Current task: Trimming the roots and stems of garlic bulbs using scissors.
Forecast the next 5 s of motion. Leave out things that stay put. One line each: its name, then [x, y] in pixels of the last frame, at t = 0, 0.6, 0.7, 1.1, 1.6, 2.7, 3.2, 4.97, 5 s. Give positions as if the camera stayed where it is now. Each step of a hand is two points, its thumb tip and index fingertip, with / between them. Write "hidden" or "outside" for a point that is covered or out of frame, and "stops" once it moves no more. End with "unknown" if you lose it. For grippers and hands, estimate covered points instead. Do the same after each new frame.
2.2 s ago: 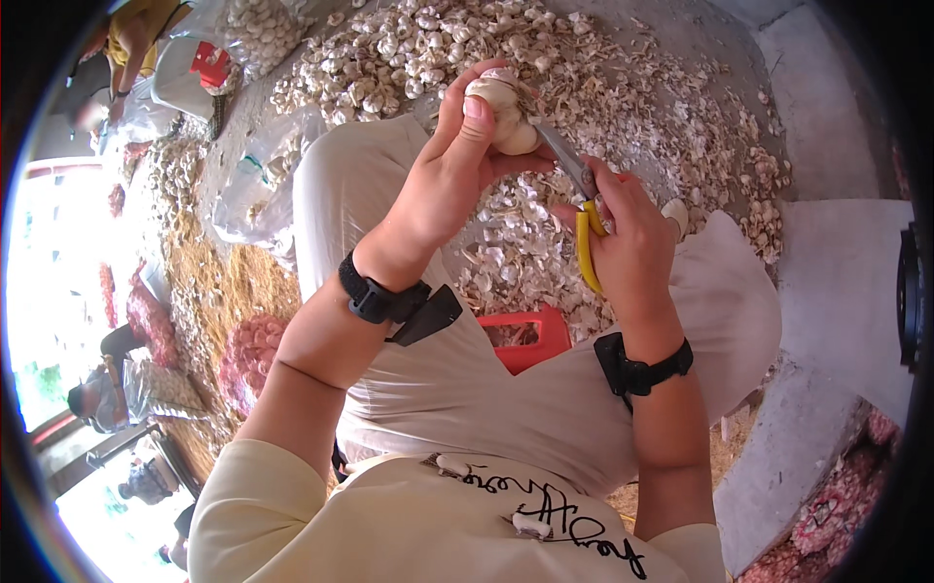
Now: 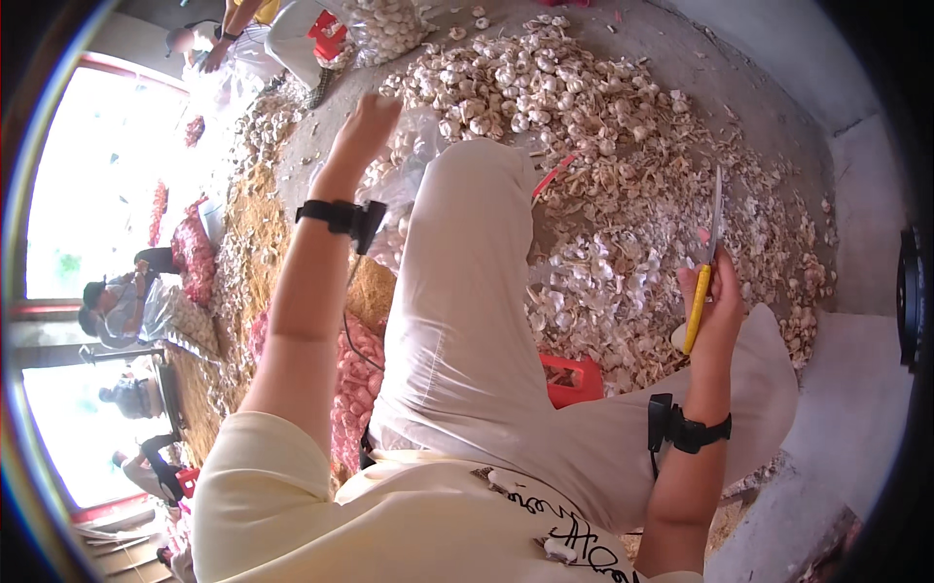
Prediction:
scissors with yellow and red handles: [709, 259] [737, 264] [761, 274] [803, 319] [803, 319] [722, 261] [727, 254] [664, 276] [666, 274]
white garlic bulb: hidden hidden hidden hidden hidden [668, 248] [655, 247] [645, 212] [645, 212]
left hand: [404, 121]/[406, 112] [498, 70]/[494, 72] [561, 78]/[558, 81] [604, 160]/[607, 153] [607, 166]/[614, 154] [663, 234]/[677, 220] [664, 239]/[663, 235] [644, 192]/[655, 187] [643, 192]/[654, 185]
right hand: [681, 274]/[709, 248] [709, 273]/[725, 245] [732, 272]/[741, 246] [813, 331]/[780, 308] [786, 304]/[761, 294] [675, 269]/[701, 234] [690, 257]/[715, 227] [637, 288]/[648, 260] [637, 288]/[646, 263]

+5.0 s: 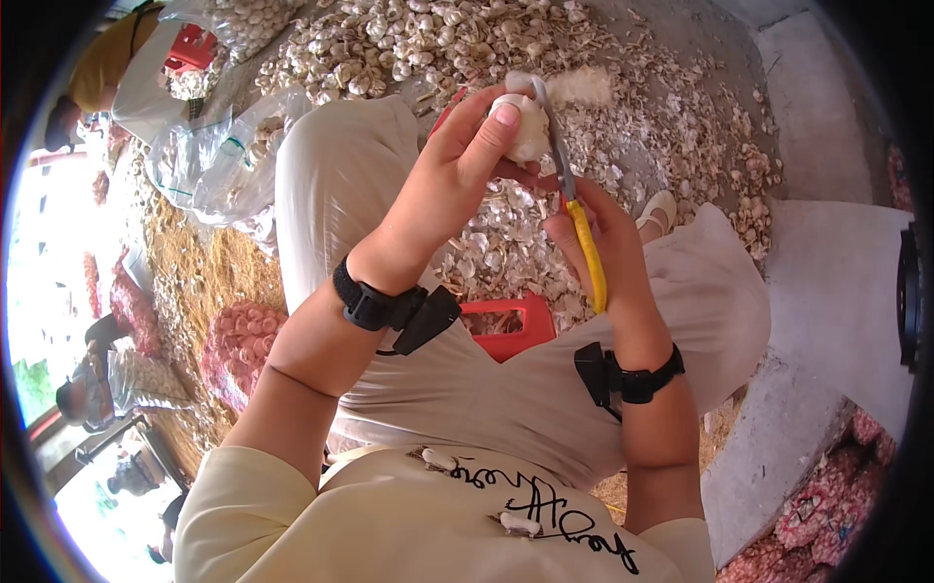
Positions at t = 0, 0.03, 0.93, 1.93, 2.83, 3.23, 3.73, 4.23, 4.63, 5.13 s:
scissors with yellow and red handles: [571, 197] [573, 194] [642, 177] [620, 188] [615, 190] [630, 192] [650, 172] [643, 169] [653, 171] [644, 167]
white garlic bulb: [522, 128] [522, 128] [587, 173] [575, 182] [575, 181] [570, 181] [598, 177] [595, 174] [608, 165] [579, 177]
left hand: [509, 106]/[532, 97] [508, 105]/[531, 94] [552, 167]/[558, 144] [553, 174]/[556, 153] [545, 173]/[556, 158] [526, 150]/[526, 137] [544, 166]/[561, 150] [563, 188]/[561, 157] [552, 182]/[552, 164] [579, 209]/[574, 135]
right hand: [538, 220]/[548, 182] [538, 219]/[547, 185] [585, 193]/[614, 143] [570, 199]/[596, 153] [568, 202]/[605, 152] [578, 203]/[606, 150] [635, 192]/[610, 145] [635, 188]/[602, 150] [645, 182]/[619, 145] [626, 173]/[601, 149]

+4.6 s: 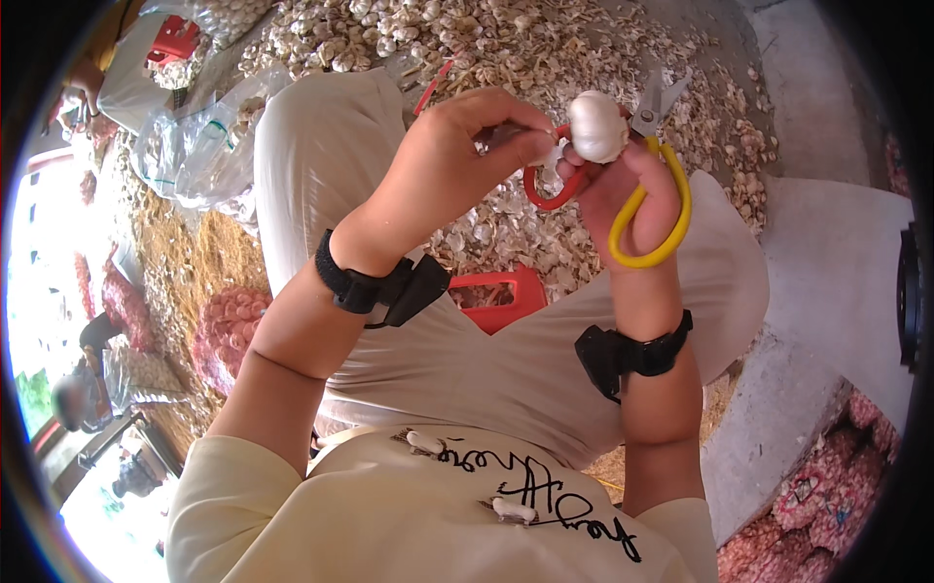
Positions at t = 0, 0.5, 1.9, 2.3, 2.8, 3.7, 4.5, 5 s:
scissors with yellow and red handles: [644, 131] [633, 127] [652, 146] [647, 167] [673, 161] [647, 130] [681, 126] [660, 132]
white garlic bulb: [595, 125] [565, 137] [565, 142] [551, 131] [557, 137] hidden hidden hidden
left hand: [536, 143]/[536, 125] [565, 168]/[558, 94] [558, 161]/[562, 102] [553, 155]/[558, 90] [549, 154]/[566, 94] [225, 118]/[216, 109] [303, 325]/[311, 305] [326, 417]/[341, 395]
right hand: [635, 142]/[606, 105] [615, 132]/[588, 109] [586, 159]/[613, 111] [575, 165]/[620, 116] [612, 155]/[646, 115] [609, 130]/[621, 106] [639, 121]/[643, 98] [622, 133]/[629, 109]

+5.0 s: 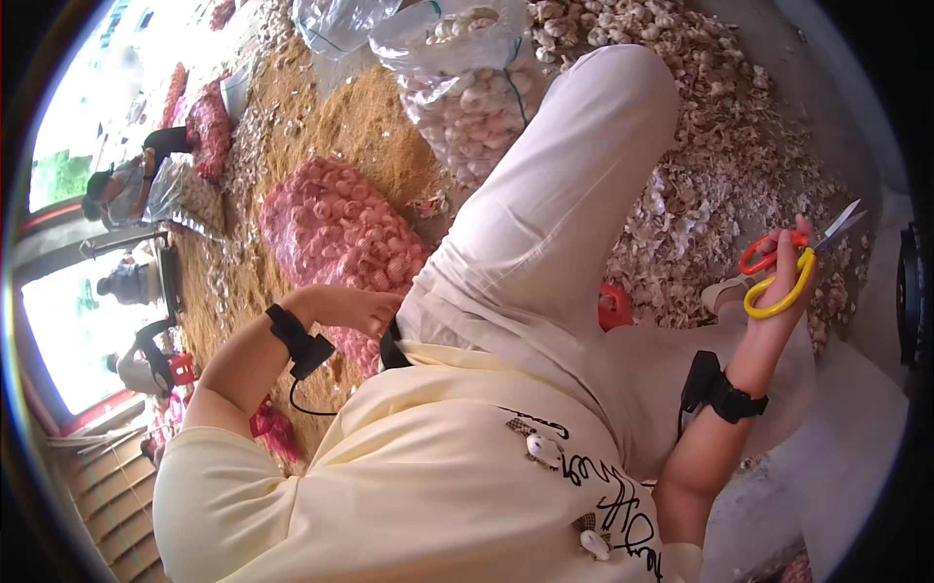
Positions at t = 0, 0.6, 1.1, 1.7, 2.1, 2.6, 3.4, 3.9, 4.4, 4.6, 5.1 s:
scissors with yellow and red handles: [807, 248] [805, 241] [861, 302] [863, 330] [860, 321] [843, 299] [809, 230] [815, 234] [766, 229] [763, 227] [750, 225]
garlic bulb with exposed cloves: hidden hidden hidden hidden hidden [790, 147] [761, 197] [764, 190] [762, 133] [760, 137] [753, 131]
left hand: [394, 320]/[414, 308] [360, 277]/[380, 259] [743, 38]/[728, 32] [684, 125]/[692, 116] [654, 128]/[660, 116] [795, 124]/[797, 150] [758, 175]/[767, 177] [767, 177]/[770, 171] [762, 131]/[766, 110] [765, 144]/[765, 119] [762, 139]/[760, 118]
right hand: [786, 232]/[794, 218] [777, 220]/[789, 206] [846, 287]/[848, 266] [865, 339]/[856, 324] [859, 333]/[856, 313] [830, 288]/[834, 274] [781, 215]/[800, 202] [789, 215]/[802, 202] [735, 226]/[774, 201] [730, 227]/[772, 198] [722, 228]/[757, 201]

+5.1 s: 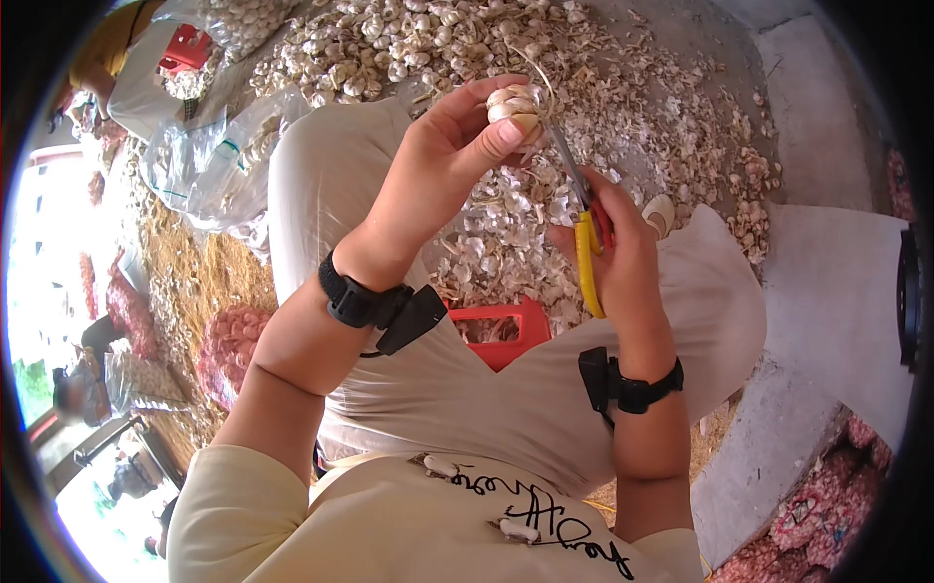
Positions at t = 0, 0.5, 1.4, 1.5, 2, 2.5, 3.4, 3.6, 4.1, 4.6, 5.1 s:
scissors with yellow and red handles: [584, 206] [580, 203] [672, 192] [674, 193] [705, 195] [638, 204] [656, 210] [636, 212] [653, 192] [688, 189] [649, 198]
garlic bulb with exposed cloves: [515, 115] [515, 122] [564, 164] [573, 177] [580, 200] [574, 196] [573, 187] [572, 188] [578, 204] [570, 194] [572, 208]
left hand: [520, 124]/[526, 86] [515, 121]/[525, 94] [545, 173]/[571, 123] [554, 188]/[583, 139] [567, 208]/[595, 167] [566, 211]/[587, 167] [562, 197]/[588, 156] [567, 208]/[589, 159] [564, 222]/[593, 174] [540, 192]/[584, 156] [557, 217]/[586, 174]
right hand: [551, 230]/[580, 173] [547, 227]/[579, 174] [607, 202]/[645, 149] [607, 202]/[653, 146] [640, 194]/[673, 155] [597, 204]/[622, 161] [599, 209]/[639, 163] [594, 208]/[628, 164] [604, 201]/[631, 158] [630, 192]/[661, 158] [599, 214]/[623, 164]

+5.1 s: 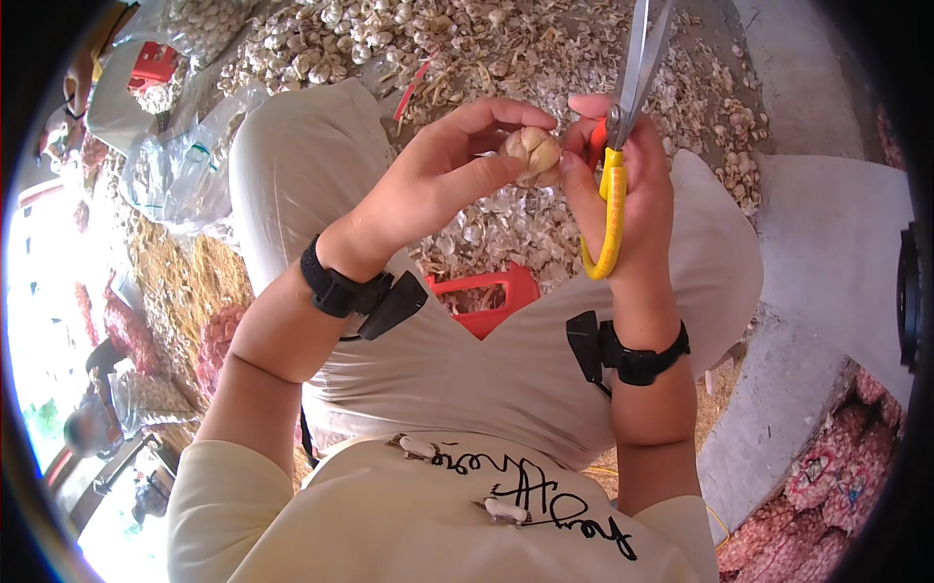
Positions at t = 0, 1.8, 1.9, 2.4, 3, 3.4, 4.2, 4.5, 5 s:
scissors with yellow and red handles: [616, 137] [643, 124] [644, 124] [562, 167] [558, 169] [563, 170] [589, 128] [596, 124] [583, 129]
garlic bulb with exposed cloves: [533, 156] [513, 133] [513, 126] [443, 66] [442, 70] [446, 69] [491, 109] [543, 136] [540, 150]
left hand: [516, 166]/[545, 119] [478, 84]/[544, 91] [497, 103]/[532, 80] [478, 109]/[446, 24] [479, 110]/[448, 30] [469, 96]/[453, 30] [524, 162]/[504, 74] [540, 183]/[544, 111] [516, 152]/[525, 130]
right hand: [564, 160]/[582, 104] [584, 141]/[608, 104] [580, 140]/[604, 103] [523, 193]/[553, 139] [522, 200]/[551, 144] [527, 203]/[558, 147] [563, 146]/[552, 112] [564, 144]/[552, 111] [534, 157]/[543, 120]

